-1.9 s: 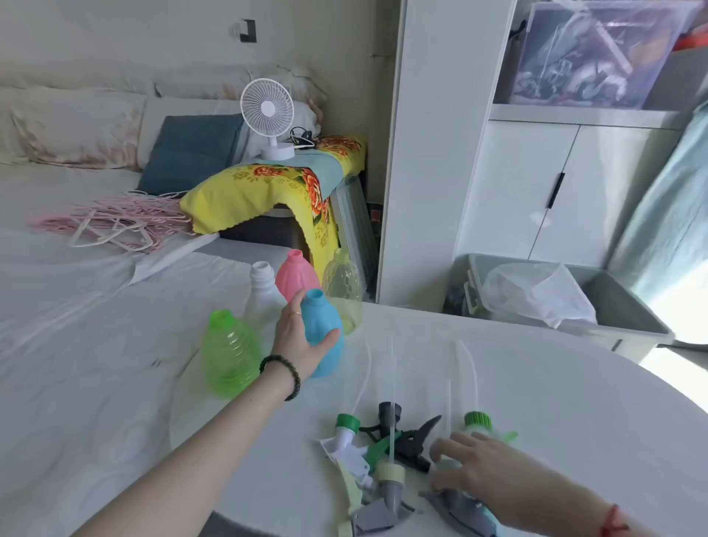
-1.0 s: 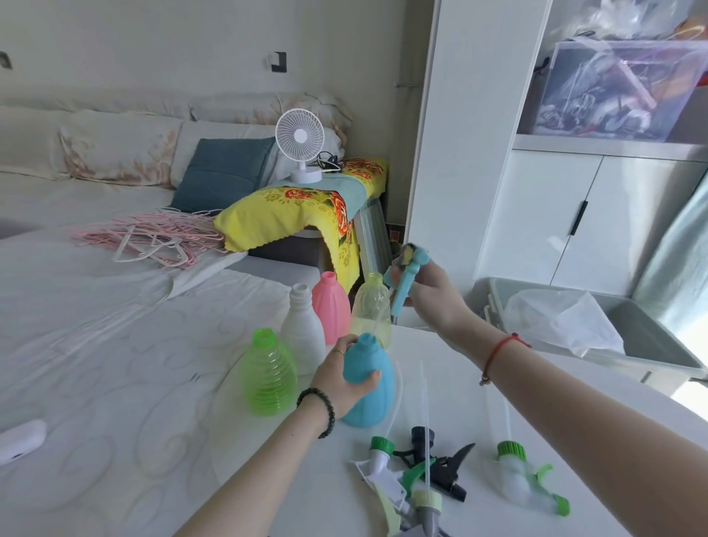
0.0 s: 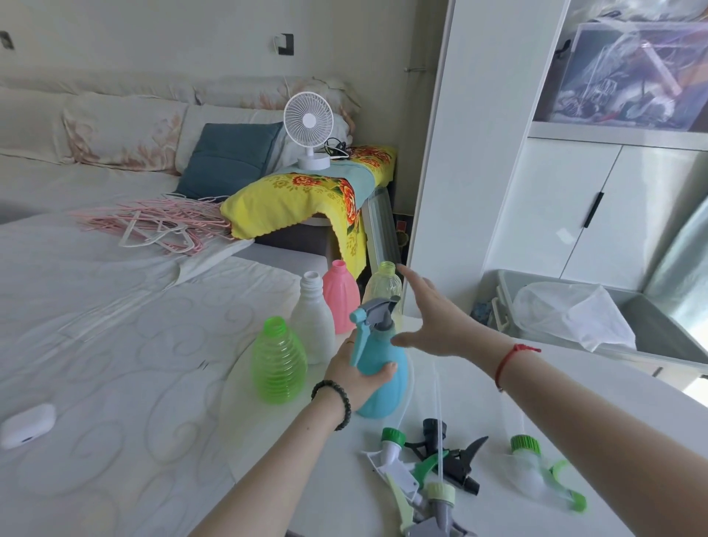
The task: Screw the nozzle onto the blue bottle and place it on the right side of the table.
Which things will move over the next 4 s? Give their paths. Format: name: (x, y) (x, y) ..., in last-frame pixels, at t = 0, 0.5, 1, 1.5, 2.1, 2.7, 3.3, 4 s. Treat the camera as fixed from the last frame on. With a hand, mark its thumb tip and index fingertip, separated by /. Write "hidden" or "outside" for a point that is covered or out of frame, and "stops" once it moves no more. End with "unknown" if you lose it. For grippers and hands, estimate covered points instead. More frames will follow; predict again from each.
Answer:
gray spray nozzle with blue trigger: (375, 312) (378, 301) (388, 300) (393, 306) (388, 308) (379, 312) (382, 308) (396, 311)
right hand: (386, 338)/(394, 269) (374, 335)/(377, 300) (375, 331)/(376, 306) (369, 337)/(382, 324) (384, 312)/(381, 305) (381, 324)/(384, 317) (378, 319)/(386, 305) (405, 352)/(426, 314)

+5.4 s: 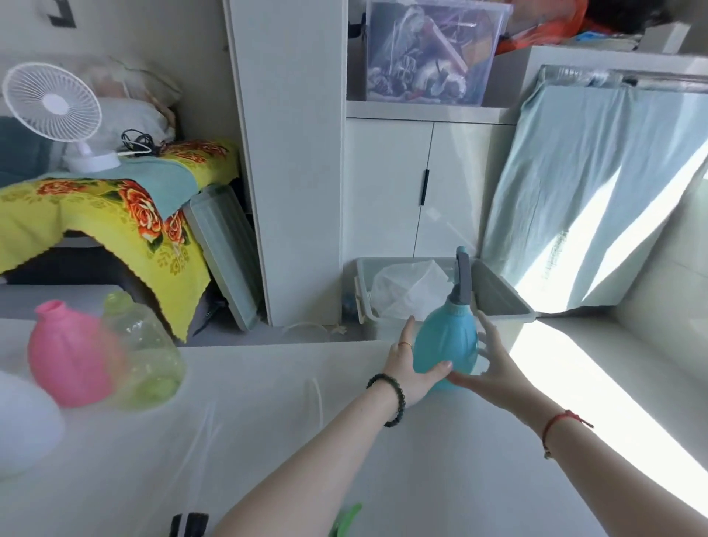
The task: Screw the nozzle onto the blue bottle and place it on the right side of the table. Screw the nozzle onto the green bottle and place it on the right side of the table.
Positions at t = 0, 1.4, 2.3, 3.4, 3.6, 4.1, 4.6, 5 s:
blue bottle: (446, 345) (427, 360) stops
gray spray nozzle with blue trigger: (462, 276) (446, 287) stops
green ribbed bottle: hidden outside (43, 536) outside outside outside outside outside
left hand: (452, 360)/(411, 315) outside (91, 535)/(51, 451) outside/(42, 458) outside/(49, 453) (88, 536)/(54, 450) (94, 528)/(61, 445) (93, 531)/(61, 445)
right hand: (442, 374)/(469, 310) (63, 512)/(27, 465) outside (14, 310)/(2, 302) (18, 312)/(5, 308) (26, 377)/(51, 360) outside/(2, 467) outside/(16, 480)

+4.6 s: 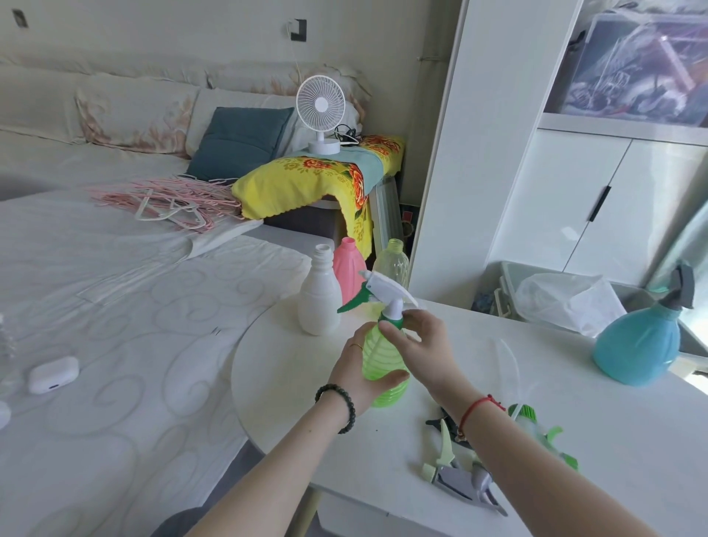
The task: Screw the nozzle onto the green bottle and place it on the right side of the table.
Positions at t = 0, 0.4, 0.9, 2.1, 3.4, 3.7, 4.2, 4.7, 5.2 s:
green ribbed bottle: (384, 364) (385, 364) (385, 365) (383, 369) (385, 370) (385, 371) (385, 371) (385, 367) (460, 325)
white spray nozzle with dark green trigger: (386, 292) (395, 294) (398, 299) (401, 296) (401, 296) (401, 296) (402, 299) (399, 302) (483, 246)
left hand: (408, 369)/(381, 320) (407, 370)/(378, 321) (408, 370)/(379, 319) (402, 313)/(397, 304) (403, 313)/(395, 304) (403, 313)/(395, 305) (411, 312)/(397, 295) (389, 374)/(376, 331) (463, 333)/(447, 291)
right hand: (378, 323)/(384, 316) (379, 327)/(396, 323) (376, 331)/(387, 319) (375, 329)/(382, 311) (375, 334)/(396, 321) (378, 335)/(394, 320) (384, 331)/(385, 321) (381, 333)/(383, 321) (443, 323)/(470, 286)

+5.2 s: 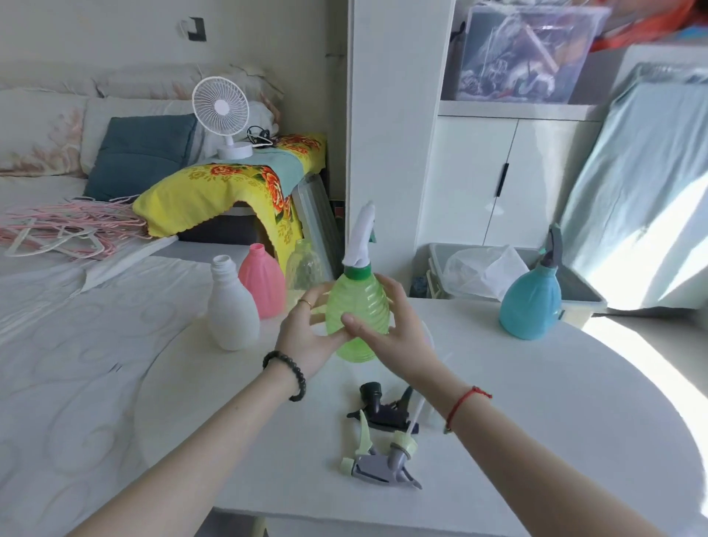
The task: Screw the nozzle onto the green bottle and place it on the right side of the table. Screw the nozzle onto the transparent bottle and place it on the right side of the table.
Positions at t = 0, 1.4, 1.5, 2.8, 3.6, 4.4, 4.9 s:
green ribbed bottle: (357, 317) (554, 353) stops
white spray nozzle with dark green trigger: (360, 237) (582, 295) stops
transparent yellowish bottle: (306, 269) (306, 269) (306, 269) (305, 358) (305, 357) (303, 362) (302, 367)
gray spray nozzle with pale green trigger: (379, 465) (379, 465) (379, 465) (383, 464) (352, 112) (292, 279) (301, 275)
left hand: (362, 323)/(340, 285) (306, 275)/(292, 257) (297, 277)/(276, 259) (310, 349)/(292, 318) (313, 349)/(295, 318) (313, 348)/(293, 317) (300, 291)/(263, 246)
right hand: (338, 318)/(366, 276) (367, 280)/(388, 237) (324, 287)/(347, 243) (411, 448)/(385, 451) (337, 134)/(337, 140) (298, 307)/(284, 297) (295, 303)/(289, 294)

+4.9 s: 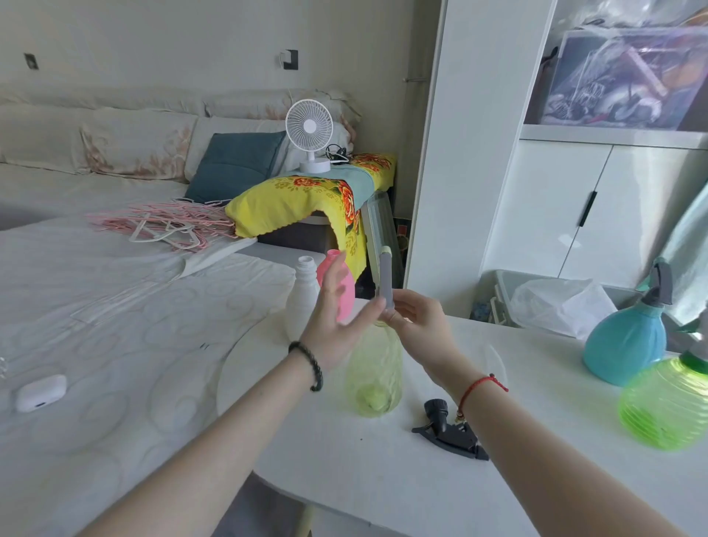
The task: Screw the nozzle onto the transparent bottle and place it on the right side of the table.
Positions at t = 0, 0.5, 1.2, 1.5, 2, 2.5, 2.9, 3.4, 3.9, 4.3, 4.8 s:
transparent yellowish bottle: (374, 370) (372, 369) (377, 370) (377, 369) (376, 370) (374, 372) (374, 372) (374, 374) (373, 375) (378, 371) (397, 351)
gray spray nozzle with pale green trigger: (385, 280) (393, 277) (399, 282) (399, 283) (400, 284) (397, 284) (398, 283) (398, 283) (396, 283) (399, 284) (397, 263)
left hand: (387, 294)/(353, 248) (390, 283)/(402, 257) (394, 289)/(409, 263) (396, 290)/(411, 263) (396, 291)/(410, 263) (395, 292)/(409, 263) (396, 293)/(409, 264) (396, 294)/(407, 264) (394, 294)/(405, 265) (389, 286)/(381, 259) (390, 356)/(381, 326)
right hand: (375, 307)/(370, 297) (369, 309)/(369, 303) (367, 314)/(385, 308) (377, 314)/(379, 314) (367, 311)/(382, 309) (366, 313)/(381, 309) (371, 312)/(378, 304) (370, 314)/(378, 310) (379, 308)/(370, 306) (373, 334)/(378, 307) (385, 366)/(407, 326)

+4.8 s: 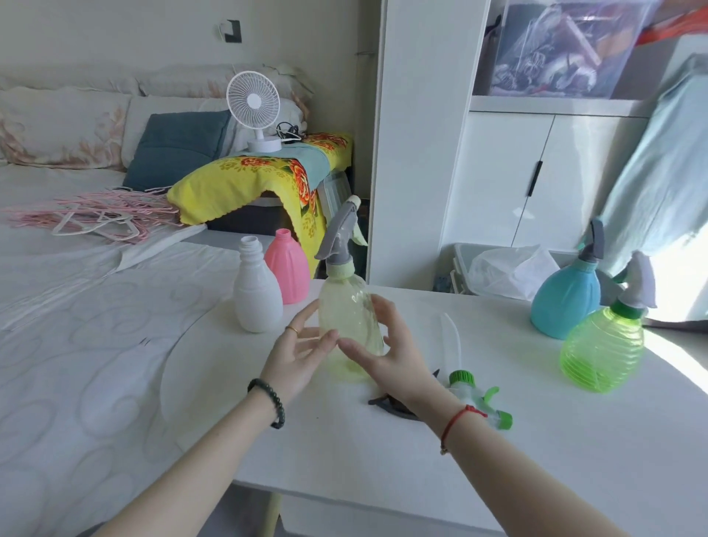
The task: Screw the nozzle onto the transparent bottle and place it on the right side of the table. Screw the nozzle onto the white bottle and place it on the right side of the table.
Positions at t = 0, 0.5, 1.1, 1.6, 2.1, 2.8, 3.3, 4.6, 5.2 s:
transparent yellowish bottle: (347, 326) (625, 382) (632, 415) stops
gray spray nozzle with pale green trigger: (340, 234) (666, 278) outside hidden hidden hidden hidden hidden hidden
white bottle: (257, 288) (257, 288) (257, 288) (256, 284) (274, 288) (320, 351) stops
black spray nozzle: (398, 405) (398, 405) (398, 405) (398, 405) (398, 405) (399, 398) (390, 357) (384, 387) (384, 387)
translucent spray nozzle with bright green collar: (476, 401) (476, 401) (476, 401) (476, 401) (476, 401) (476, 401) (476, 401) (384, 115) (302, 278)
left hand: (339, 330)/(330, 301) (622, 372)/(593, 338) (581, 388)/(557, 344) (276, 308)/(232, 275) (291, 297)/(260, 273) (336, 369)/(307, 324) stops
right hand: (335, 341)/(357, 299) (600, 404)/(633, 349) outside (365, 328)/(363, 298) (276, 320)/(286, 276) (402, 413)/(383, 373) (389, 367)/(375, 347) (366, 151)/(363, 125) (316, 303)/(293, 273)

